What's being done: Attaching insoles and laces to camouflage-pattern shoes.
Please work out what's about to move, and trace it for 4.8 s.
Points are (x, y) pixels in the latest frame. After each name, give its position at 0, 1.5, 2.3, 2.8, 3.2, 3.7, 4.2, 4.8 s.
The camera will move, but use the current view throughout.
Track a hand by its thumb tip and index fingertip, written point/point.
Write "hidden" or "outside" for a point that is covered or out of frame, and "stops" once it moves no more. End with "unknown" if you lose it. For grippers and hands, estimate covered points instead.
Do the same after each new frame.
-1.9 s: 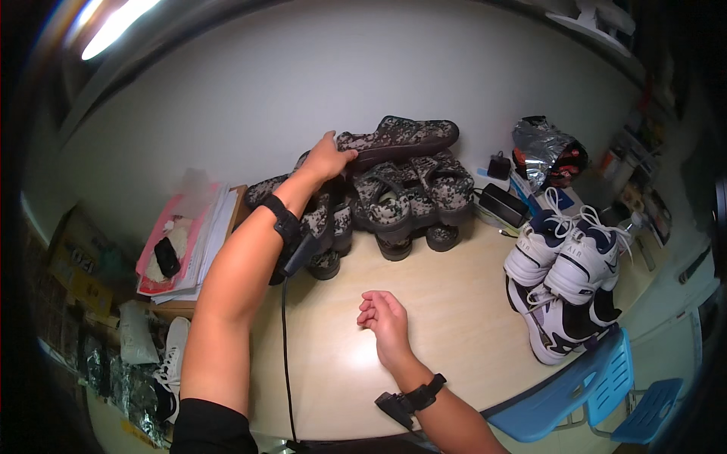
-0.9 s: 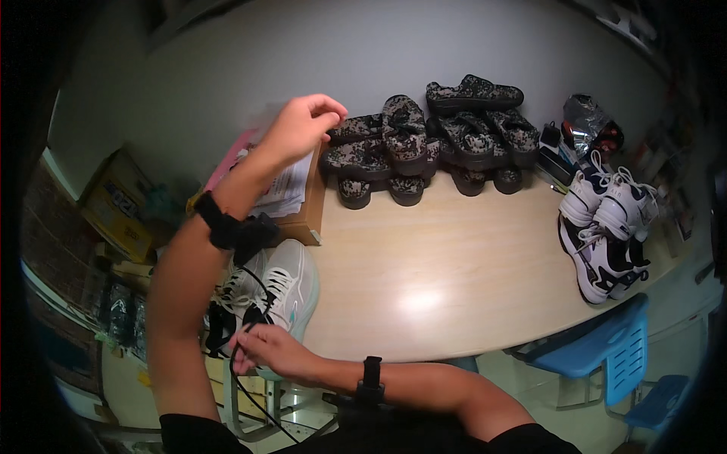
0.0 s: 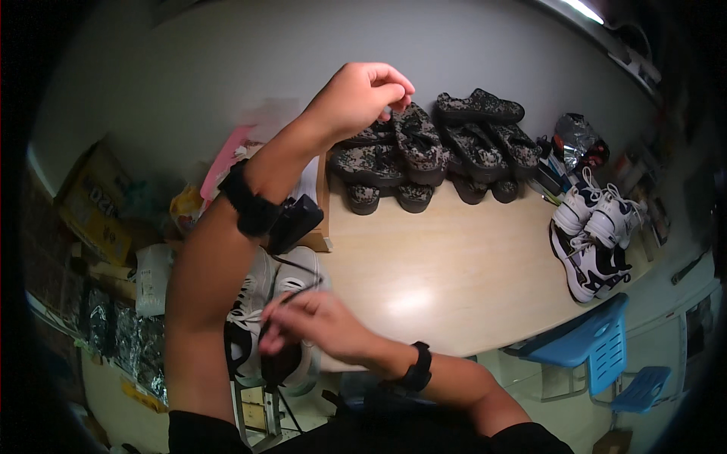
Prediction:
camouflage shoe: (420, 145) (420, 145) (430, 175) (443, 276) (441, 248) (444, 246) (450, 239) (460, 233)
black shoelace: hidden hidden (427, 156) (448, 259) (437, 232) (442, 220) (444, 215) (460, 205)
left hand: (399, 88)/(408, 95) (395, 170)/(386, 151) (431, 247)/(402, 224) (413, 315)/(401, 272) (409, 235)/(410, 213) (429, 218)/(420, 208) (434, 198)/(435, 195) (434, 190)/(437, 194)
right hand: (279, 308)/(267, 318) (500, 155)/(490, 149) (462, 163)/(468, 137) (456, 238)/(447, 227) (445, 233)/(440, 223) (450, 206)/(453, 206) (457, 194)/(460, 198) (498, 154)/(492, 157)

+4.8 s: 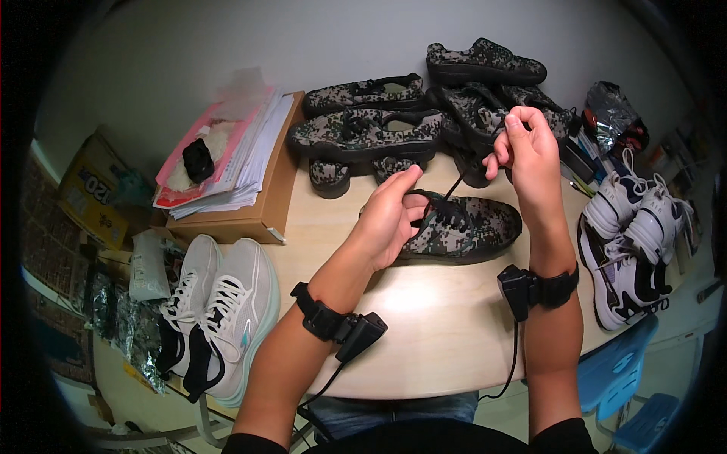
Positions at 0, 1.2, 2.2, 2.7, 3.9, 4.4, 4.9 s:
camouflage shoe: (452, 228) (447, 232) (436, 228) (426, 232) (436, 226) (435, 233) (432, 232)
black shoelace: (452, 190) (420, 203) (411, 195) (406, 197) (416, 198) (400, 215) (403, 214)
left hand: (414, 167)/(425, 173) (413, 172)/(418, 176) (395, 178)/(396, 166) (389, 173)/(390, 173) (399, 177)/(407, 174) (407, 181)/(416, 173) (404, 176)/(415, 170)
right hand: (508, 116)/(500, 120) (456, 169)/(454, 177) (440, 185)/(437, 186) (422, 197)/(436, 197) (442, 196)/(445, 192) (436, 200)/(434, 203) (424, 211)/(433, 215)

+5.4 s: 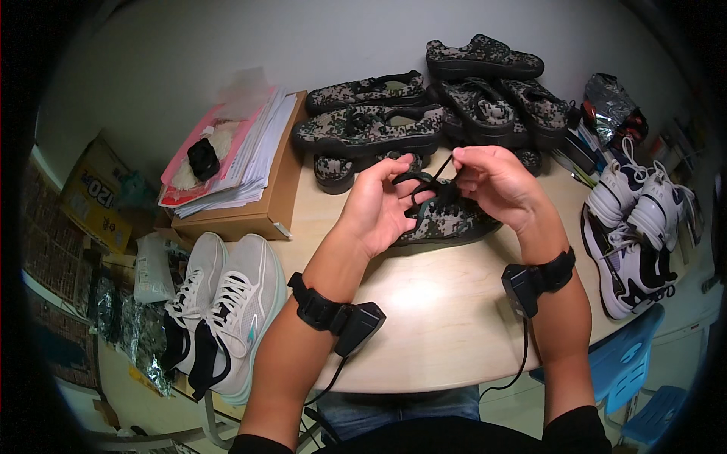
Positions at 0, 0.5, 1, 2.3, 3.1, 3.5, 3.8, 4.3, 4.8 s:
black shoelace: (427, 184) (425, 186) (432, 198) (430, 199) (440, 166) (410, 184) stops
left hand: (405, 164)/(418, 158) (404, 164)/(416, 159) (404, 165)/(417, 162) (407, 167)/(422, 165) (433, 187)/(445, 177) (390, 159)/(424, 175) (367, 148)/(426, 163) (356, 146)/(422, 160) (364, 143)/(423, 161)
right hand: (455, 152)/(458, 168) (469, 168)/(475, 194) (441, 188)/(445, 188) (435, 206)/(447, 200) (454, 153)/(433, 140) (461, 173)/(456, 170) (446, 193)/(452, 191) (447, 187)/(449, 189) (446, 175)/(448, 181)

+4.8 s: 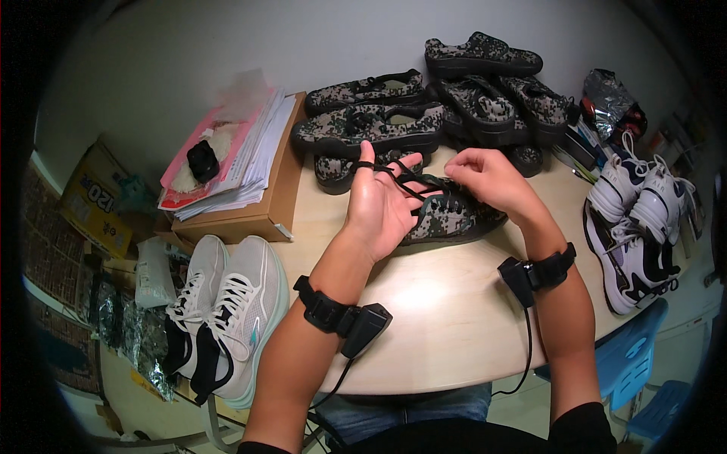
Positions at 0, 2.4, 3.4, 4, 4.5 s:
black shoelace: (409, 179) (415, 191) (440, 184) (451, 176) (443, 185)
left hand: (364, 141)/(424, 159) (386, 145)/(426, 165) (394, 150)/(429, 165) (401, 155)/(431, 168) (403, 157)/(432, 168)
right hand: (447, 172)/(449, 179) (453, 212)/(452, 198) (475, 158)/(479, 157) (471, 170)/(470, 162) (470, 193)/(471, 185)

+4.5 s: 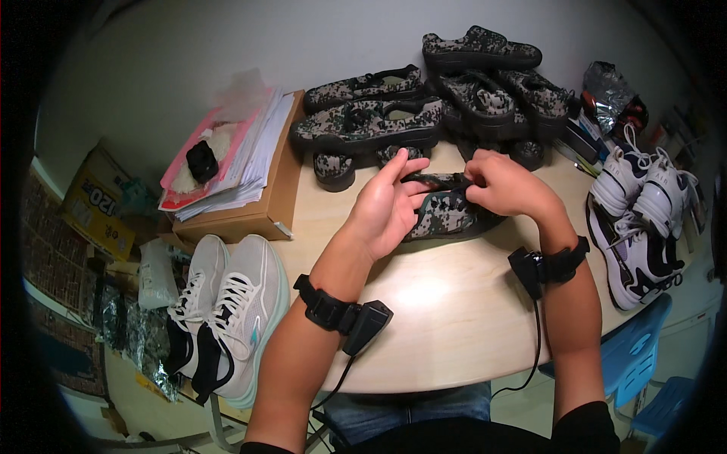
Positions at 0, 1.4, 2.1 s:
black shoelace: (443, 180) (403, 203) (404, 201)
left hand: (402, 152)/(432, 163) (419, 163)/(436, 168) (417, 167)/(431, 166)
right hand: (471, 188)/(471, 180) (456, 186)/(456, 181) (452, 177)/(453, 171)

